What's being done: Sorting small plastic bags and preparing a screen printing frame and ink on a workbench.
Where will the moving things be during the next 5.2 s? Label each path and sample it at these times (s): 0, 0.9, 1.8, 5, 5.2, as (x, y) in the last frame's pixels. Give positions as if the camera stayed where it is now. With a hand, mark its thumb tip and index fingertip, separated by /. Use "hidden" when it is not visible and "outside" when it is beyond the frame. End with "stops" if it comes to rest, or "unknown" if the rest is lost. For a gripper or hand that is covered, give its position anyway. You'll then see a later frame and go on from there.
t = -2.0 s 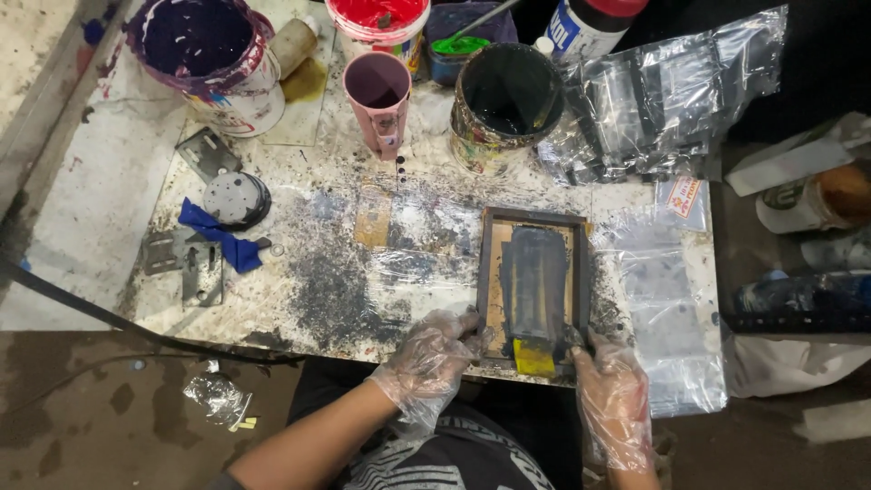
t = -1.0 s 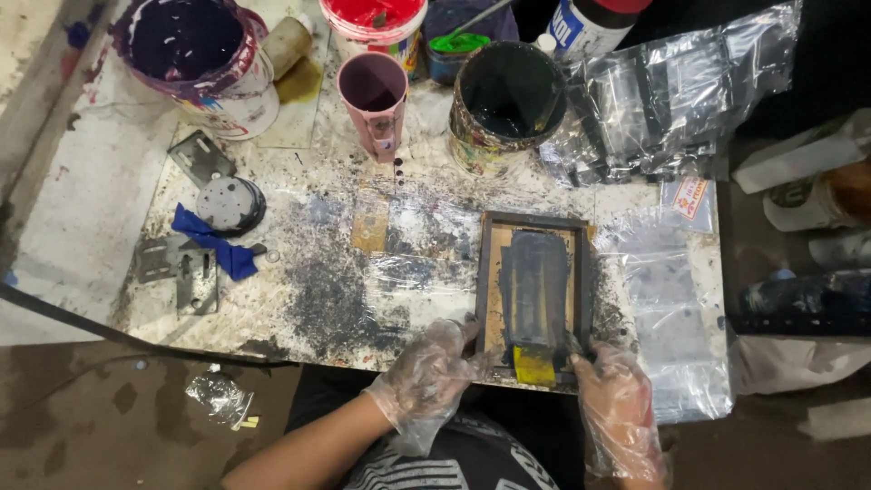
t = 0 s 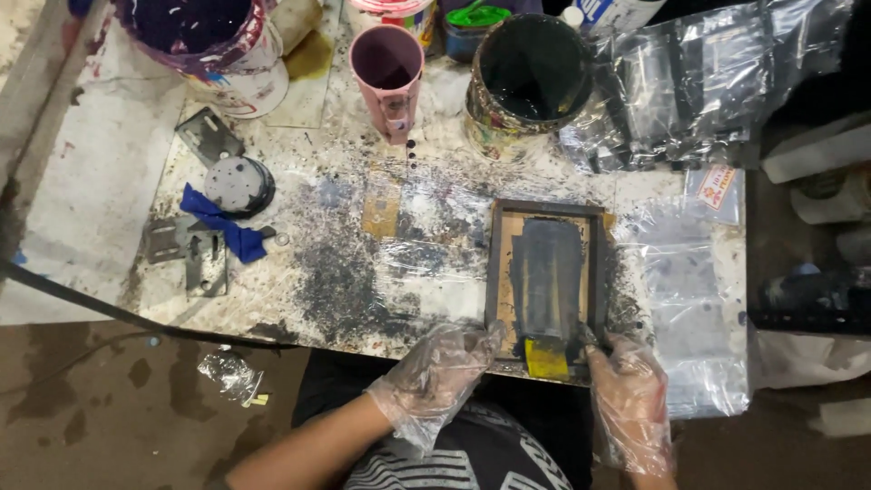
paint-stained bucket of black ink: (528, 82) (528, 82) (528, 82) (555, 150) (554, 168)
ink-coated stirring stick: hidden hidden hidden (611, 161) (609, 189)
left hand: (469, 334)/(492, 334) (470, 350)/(495, 341) (472, 346)/(501, 339) (470, 153)/(498, 183) (484, 176)/(499, 197)
right hand: (593, 354)/(598, 353) (595, 361)/(599, 366) (593, 355)/(601, 360) (639, 170)/(626, 164) (620, 207)/(629, 200)

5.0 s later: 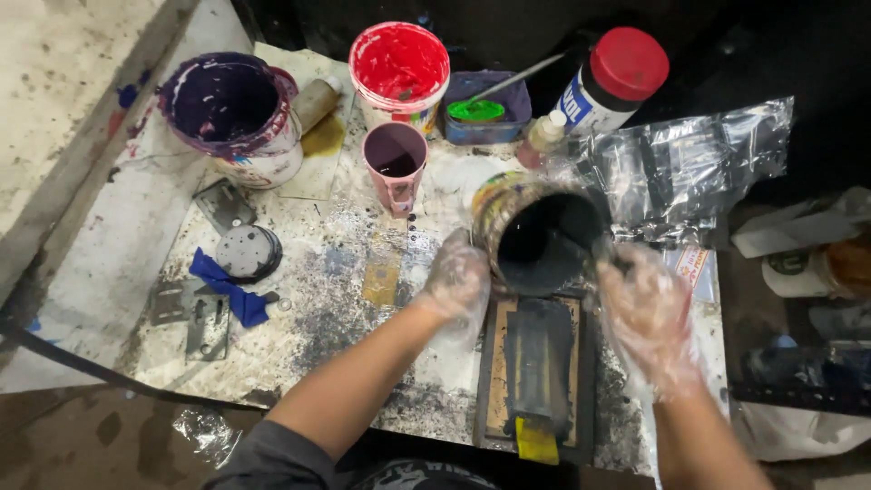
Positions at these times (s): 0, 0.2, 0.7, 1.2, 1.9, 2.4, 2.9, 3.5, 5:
paint-stained bucket of black ink: (539, 234) (539, 249) (536, 255) (543, 255) (538, 262) (536, 250) (550, 262) stops
ink-coated stirring stick: (588, 250) (587, 274) (538, 293) (539, 298) (558, 304) (533, 283) (575, 299) (583, 302) (554, 304)
left hand: (462, 231)/(487, 260) (474, 251)/(488, 271) (474, 268)/(476, 262) (462, 247)/(469, 269) (468, 260)/(468, 268) (468, 259)/(464, 267) (484, 273)/(486, 266) (475, 266)/(469, 274) (473, 263)/(473, 267)
right hand: (612, 261)/(601, 253) (598, 291)/(606, 285) (555, 308)/(563, 299) (563, 313)/(561, 307) (557, 323)/(557, 309) (543, 304)/(540, 297) (595, 322)/(584, 308) (591, 326)/(586, 325) (572, 328)/(572, 318)

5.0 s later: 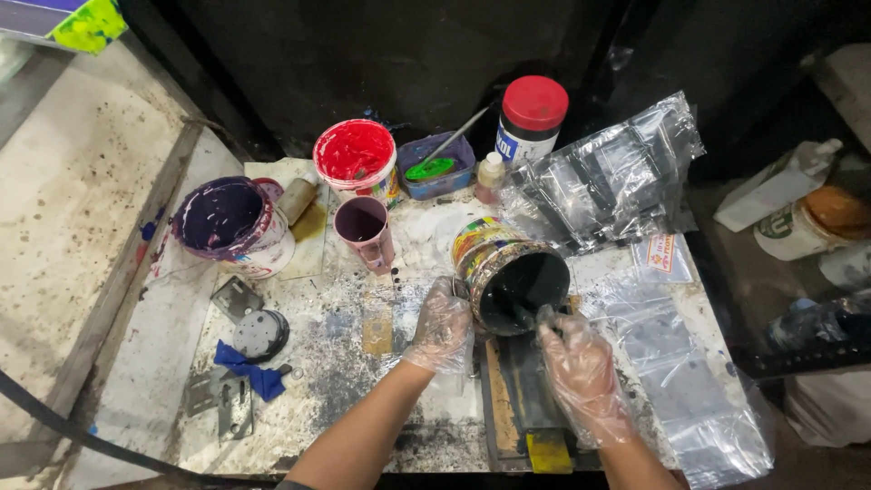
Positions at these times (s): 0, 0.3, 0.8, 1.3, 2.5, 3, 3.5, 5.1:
paint-stained bucket of black ink: (512, 278) (510, 278) (532, 261) (559, 257) (565, 259) (556, 255) (523, 266) (491, 277)
ink-coated stirring stick: (528, 314) (530, 287) (573, 302) (584, 304) (590, 309) (583, 319) (571, 308) (502, 307)
left hand: (455, 296)/(455, 300) (440, 281)/(437, 309) (491, 274)/(488, 273) (523, 242)/(519, 244) (542, 249)/(542, 242) (524, 268)/(513, 255) (467, 260)/(479, 264) (427, 297)/(458, 292)
right hand: (549, 331)/(548, 323) (537, 301)/(531, 290) (583, 318)/(590, 314) (594, 314)/(591, 308) (637, 315)/(601, 324) (601, 332)/(599, 336) (598, 329)/(600, 336) (546, 356)/(524, 336)

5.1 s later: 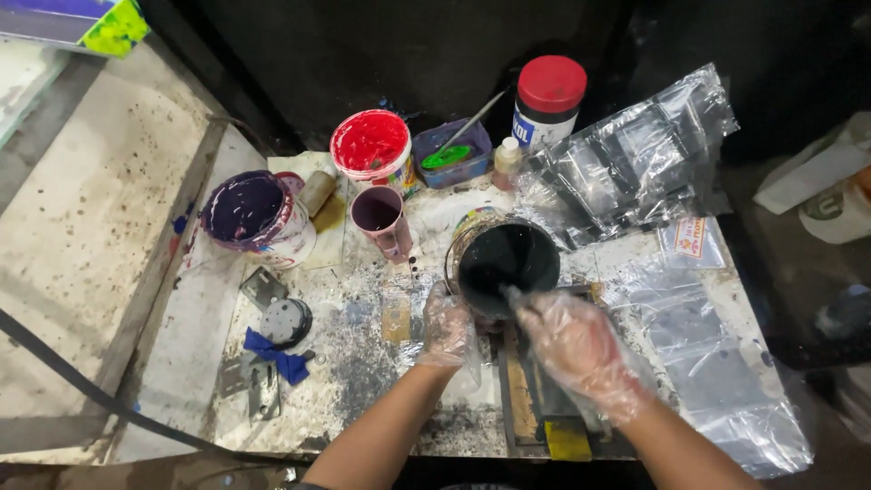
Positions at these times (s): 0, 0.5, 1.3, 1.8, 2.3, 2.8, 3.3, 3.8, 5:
paint-stained bucket of black ink: (504, 263) (511, 269) (527, 269) (535, 267) stops
ink-coated stirring stick: (508, 290) (522, 289) (576, 294) (551, 304) (557, 295) (574, 299) (571, 298) (563, 303) (576, 298)
left hand: (440, 283)/(471, 278) (447, 283)/(480, 284) (484, 299)/(481, 283) (484, 289)/(487, 286) (483, 286)/(490, 283) (483, 285)/(492, 280) (484, 285)/(493, 278) (492, 287)/(498, 285) (486, 282)/(492, 280)
right hand: (553, 340)/(531, 319) (596, 346)/(560, 297) (584, 312)/(590, 303) (561, 322)/(574, 324) (563, 306)/(567, 301) (567, 316)/(582, 310) (564, 309)/(577, 309) (574, 313)/(584, 313) (572, 307)/(584, 306)

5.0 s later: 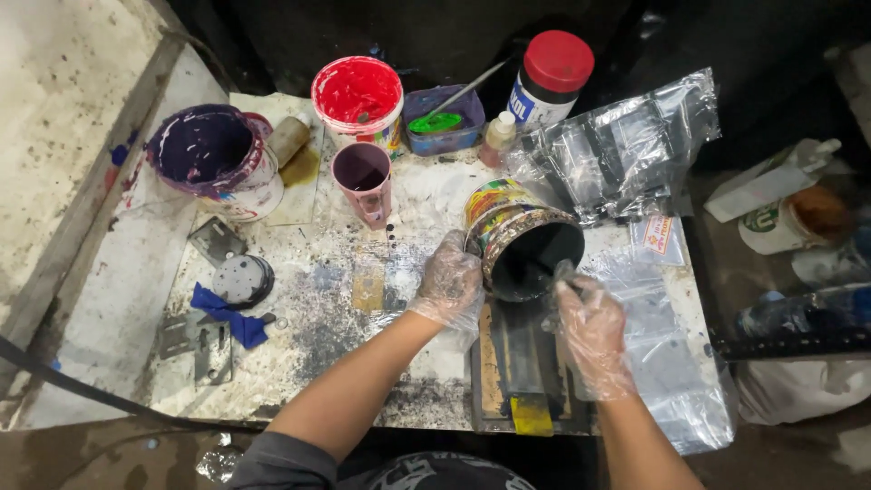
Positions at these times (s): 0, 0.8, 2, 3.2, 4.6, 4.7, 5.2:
paint-stained bucket of black ink: (525, 241) (518, 220) (514, 199) (520, 207) stops
ink-coated stirring stick: (558, 278) (551, 258) (573, 322) (569, 334) (571, 350) (571, 351) (569, 342)
left hand: (473, 254)/(477, 252) (460, 236)/(467, 234) (434, 198)/(429, 205) (446, 194)/(435, 213) (461, 215)/(461, 212) (453, 209)/(448, 221) (465, 227)/(466, 236)
right hand: (554, 286)/(564, 286) (598, 279)/(607, 273) (646, 353)/(626, 351) (618, 363)/(620, 358) (625, 376)/(630, 371) (628, 378)/(629, 374) (638, 374)/(631, 367)

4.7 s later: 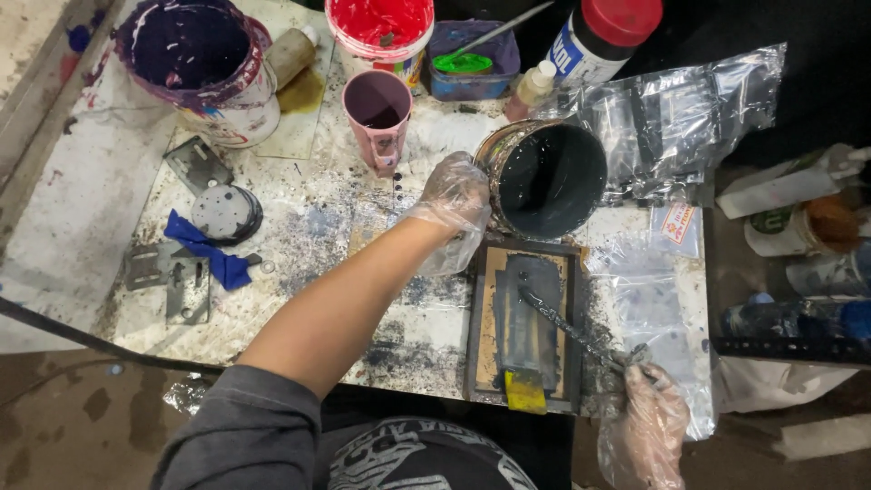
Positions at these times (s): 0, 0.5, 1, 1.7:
ink-coated stirring stick: (574, 332) (576, 323) (583, 243) (580, 323)
left hand: (469, 166)/(464, 178) (479, 187)/(479, 198) (478, 197)/(483, 189) (469, 172)/(475, 173)
right hand: (631, 367)/(632, 363) (644, 365)/(637, 357) (651, 290)/(648, 281) (622, 359)/(625, 354)

